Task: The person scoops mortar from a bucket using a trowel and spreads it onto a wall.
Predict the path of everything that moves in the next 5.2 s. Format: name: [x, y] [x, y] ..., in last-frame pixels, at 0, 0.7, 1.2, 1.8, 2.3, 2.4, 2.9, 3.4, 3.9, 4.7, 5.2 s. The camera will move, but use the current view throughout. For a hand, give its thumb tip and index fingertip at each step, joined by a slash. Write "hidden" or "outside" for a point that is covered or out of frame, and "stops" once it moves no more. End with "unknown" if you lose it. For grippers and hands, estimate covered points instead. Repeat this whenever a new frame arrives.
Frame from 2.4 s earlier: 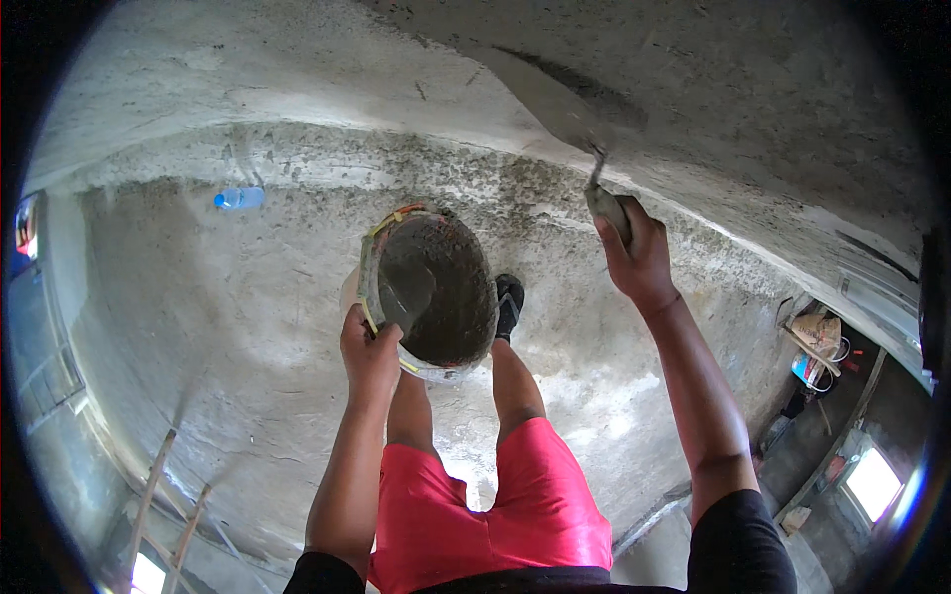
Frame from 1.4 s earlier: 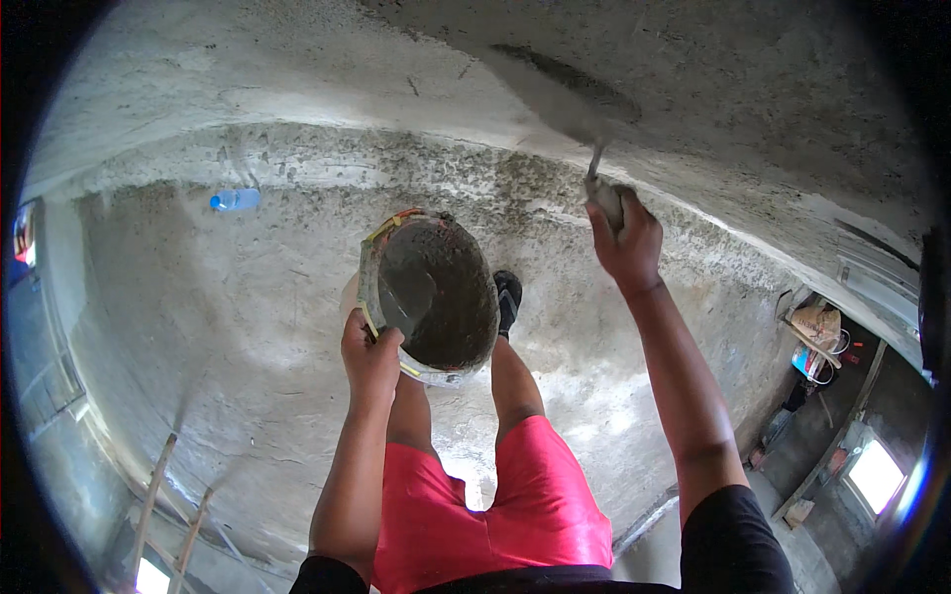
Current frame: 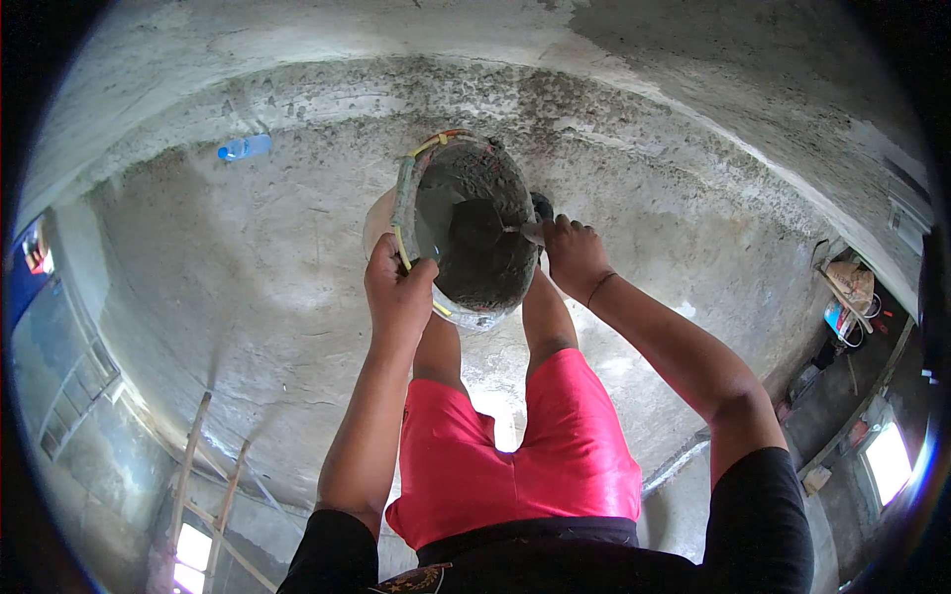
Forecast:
mortar bucket with yellow handle: [461, 230] [447, 231] [439, 206] [447, 172] [447, 142] [446, 132] [451, 118] [463, 194] [462, 212] [459, 218] [451, 218]
pointed metal trowel: [493, 227] [499, 230] [528, 214] [526, 191] [542, 166] [551, 143] [609, 43] [640, 26] [650, 37] [637, 29] [664, 51]
left hand: [428, 262]/[422, 244] [415, 261]/[410, 248] [409, 238]/[399, 222] [412, 216]/[402, 183] [408, 185]/[396, 149] [408, 179]/[396, 143] [414, 172]/[399, 131] [431, 233]/[421, 215] [432, 255]/[424, 241] [430, 259]/[421, 244] [424, 264]/[412, 244]
right hand: [550, 253]/[548, 231] [553, 239]/[555, 218] [582, 248]/[590, 225] [574, 234]/[585, 208] [597, 208]/[609, 180] [604, 192]/[617, 163] [652, 119]/[667, 97] [685, 103]/[693, 96] [692, 107]/[704, 114] [682, 91]/[697, 88] [698, 122]/[712, 126]

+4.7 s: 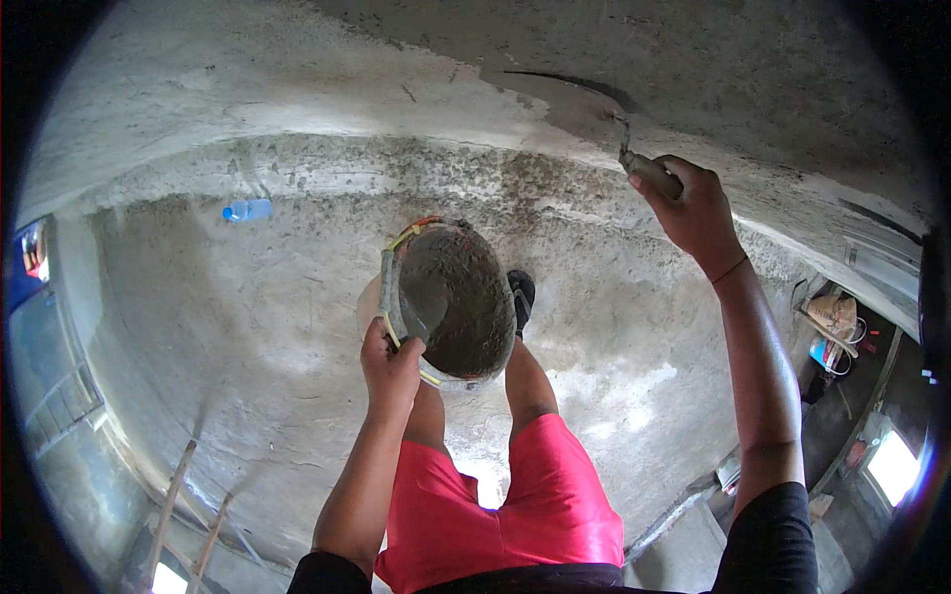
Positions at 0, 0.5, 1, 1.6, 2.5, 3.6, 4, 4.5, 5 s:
mortar bucket with yellow handle: [443, 301] [436, 301] [434, 304] [435, 305] [429, 322] [379, 401] [200, 564] hidden hidden
pointed metal trowel: [600, 122] [626, 137] [617, 149] [565, 129] [561, 137] [577, 306] [472, 437] outside outside
left hand: [417, 337]/[409, 324] [412, 342]/[401, 324] [405, 342]/[397, 329] [406, 344]/[398, 324] [408, 360]/[404, 349] [330, 432]/[327, 402] [144, 563]/[123, 517] unknown
right hand: [638, 177]/[654, 170] [655, 202]/[670, 202] [627, 221]/[636, 220] [587, 203]/[606, 196] [573, 212]/[591, 200] [609, 395]/[619, 377] [590, 530]/[618, 474] outside outside

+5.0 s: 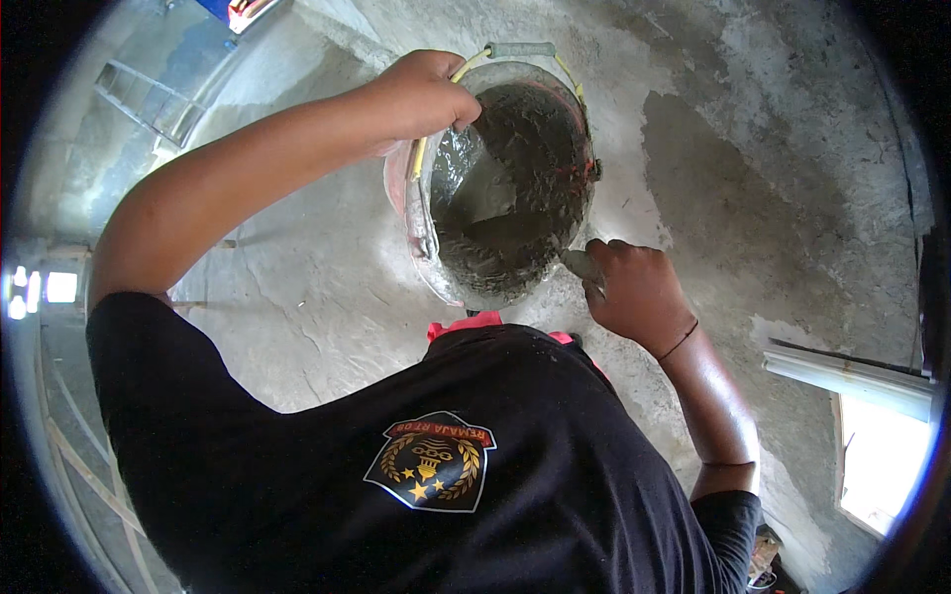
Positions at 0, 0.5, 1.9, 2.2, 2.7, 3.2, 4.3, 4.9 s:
mortar bucket with yellow handle: [498, 181] [501, 195] [525, 196] [520, 196] [517, 193] [513, 200] [566, 263] [565, 272]
pointed metal trowel: [529, 238] [513, 236] [547, 266] [540, 274] [528, 273] [534, 273] [575, 321] [623, 308]
left hand: [467, 117]/[472, 102] [465, 132]/[474, 112] [477, 132]/[482, 121] [501, 135]/[487, 133] [485, 88]/[465, 105] [451, 122]/[464, 104] [519, 255]/[525, 245] [525, 273]/[531, 266]
right hand: [598, 284]/[601, 261] [589, 270]/[588, 252] [582, 335]/[602, 311] [561, 342]/[582, 322] [555, 336]/[573, 318] [559, 335]/[577, 316] [592, 365]/[601, 356] [625, 344]/[637, 338]

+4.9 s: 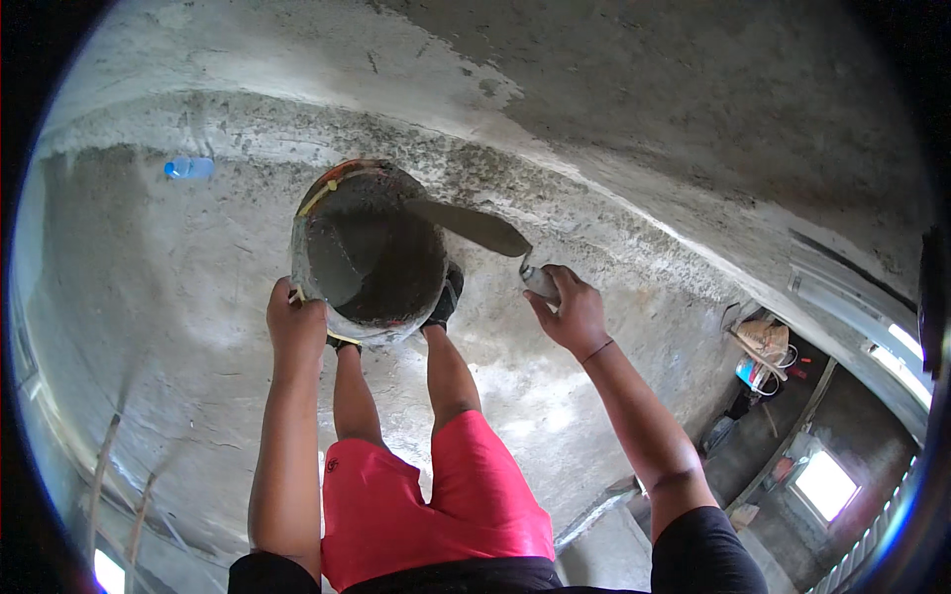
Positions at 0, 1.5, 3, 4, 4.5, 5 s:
pointed metal trowel: [498, 238] [584, 122] [607, 129] [580, 127] [575, 133] [586, 143]
right hand: [532, 295]/[545, 273] [602, 192]/[622, 185] [615, 219]/[636, 205] [568, 187]/[585, 177] [559, 199]/[576, 190] [564, 213]/[580, 204]

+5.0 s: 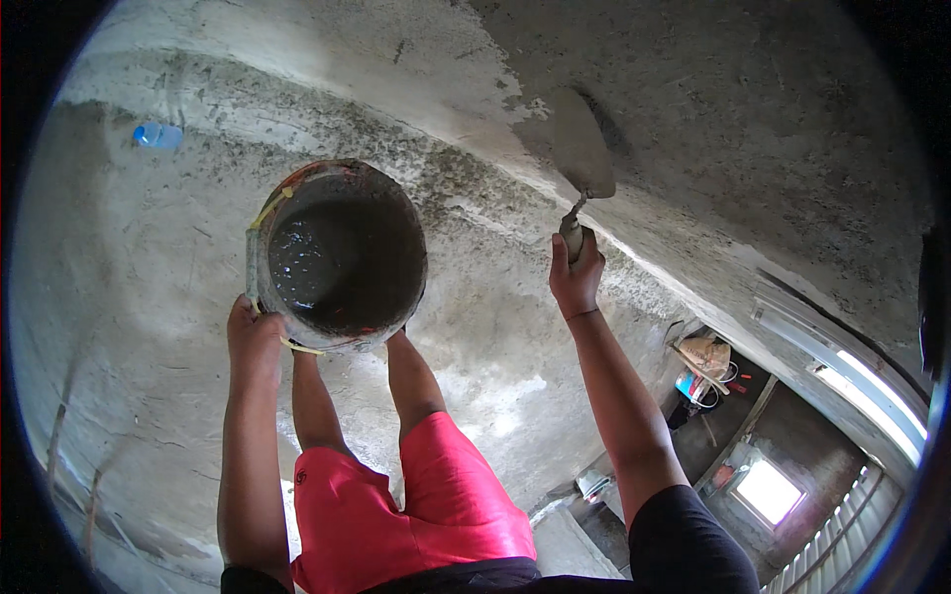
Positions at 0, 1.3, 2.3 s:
mortar bucket with yellow handle: [339, 255] [335, 261] [312, 268]
pointed metal trowel: [584, 169] [567, 157] [371, 322]
left hand: [279, 320]/[276, 294] [276, 330]/[276, 302] [258, 331]/[256, 309]
right hand: [553, 234]/[568, 227] [543, 227]/[558, 223] [432, 361]/[438, 333]

